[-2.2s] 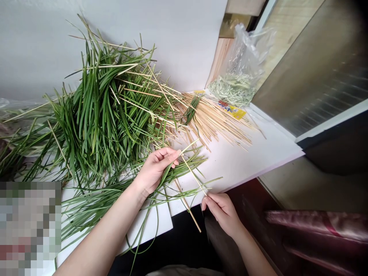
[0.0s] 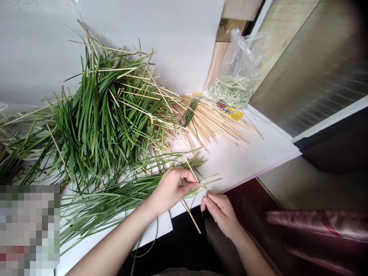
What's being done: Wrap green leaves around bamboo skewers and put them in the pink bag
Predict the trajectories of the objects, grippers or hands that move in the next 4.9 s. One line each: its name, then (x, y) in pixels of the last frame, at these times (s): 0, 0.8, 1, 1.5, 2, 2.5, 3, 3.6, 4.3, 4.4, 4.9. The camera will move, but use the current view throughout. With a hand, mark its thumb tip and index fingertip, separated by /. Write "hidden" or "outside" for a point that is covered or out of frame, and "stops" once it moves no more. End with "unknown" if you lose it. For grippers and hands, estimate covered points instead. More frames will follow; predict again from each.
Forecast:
green chive stalk with ragged end: hidden hidden (151, 179) (148, 181) (149, 181) (146, 178) (147, 180) (139, 163) (142, 180) (131, 166) (124, 183)
left hand: (203, 185)/(199, 190) (186, 170)/(186, 163) (184, 169)/(184, 168) (189, 168)/(185, 165) (184, 162)/(184, 164) (174, 149)/(172, 148) (187, 162)/(183, 162) (157, 141)/(158, 139) (179, 156)/(178, 154) (158, 144)/(158, 144) unknown

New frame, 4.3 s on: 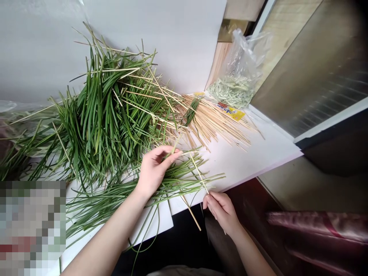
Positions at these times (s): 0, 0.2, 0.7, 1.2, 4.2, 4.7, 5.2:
bamboo skewer: (207, 191) (207, 191) (205, 189) (206, 192) hidden hidden (238, 180)
green chive stalk with ragged end: (144, 176) (134, 163) (127, 178) (116, 202) hidden hidden hidden
left hand: (180, 154)/(179, 152) (160, 142)/(160, 142) unknown

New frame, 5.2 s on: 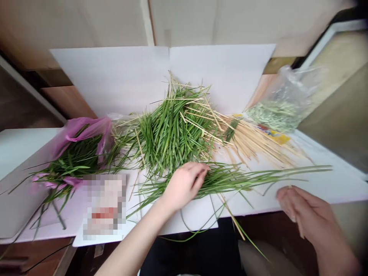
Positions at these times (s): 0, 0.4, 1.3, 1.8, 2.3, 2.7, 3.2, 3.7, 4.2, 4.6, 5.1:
bamboo skewer: (292, 195) (280, 209) (250, 193) (250, 194) stops
green chive stalk: hidden (193, 181) (202, 175) (204, 176) (205, 176) (205, 176) (207, 184) hidden hidden hidden hidden
left hand: (206, 174)/(211, 172) (225, 173)/(223, 168) (234, 159)/(232, 162) (230, 155)/(231, 161) (236, 160)/(235, 162) (236, 164)/(234, 163) (244, 178)/(243, 181) (237, 180)/(246, 177) (231, 166)/(229, 165) (234, 159)/(230, 163) (235, 159)/(232, 162)
right hand: (284, 190)/(277, 201) (274, 200)/(267, 212) (254, 199)/(246, 212) (256, 199)/(247, 213) (256, 199)/(247, 213) (256, 199)/(247, 213) (255, 199)/(248, 214) (255, 199)/(248, 212) (256, 200)/(249, 213) stops

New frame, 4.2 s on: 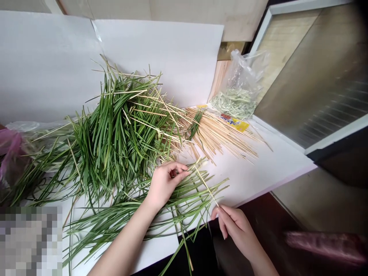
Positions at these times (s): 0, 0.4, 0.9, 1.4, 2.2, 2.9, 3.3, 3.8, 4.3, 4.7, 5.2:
left hand: (190, 173)/(188, 171) (189, 167)/(187, 170) (189, 166)/(189, 169) (193, 171)/(192, 173) (191, 169)/(190, 172) (192, 171)/(190, 171) (193, 174)/(191, 173) (197, 177)/(194, 179) (193, 185)/(196, 183) (192, 181)/(188, 182) (189, 169)/(189, 168)

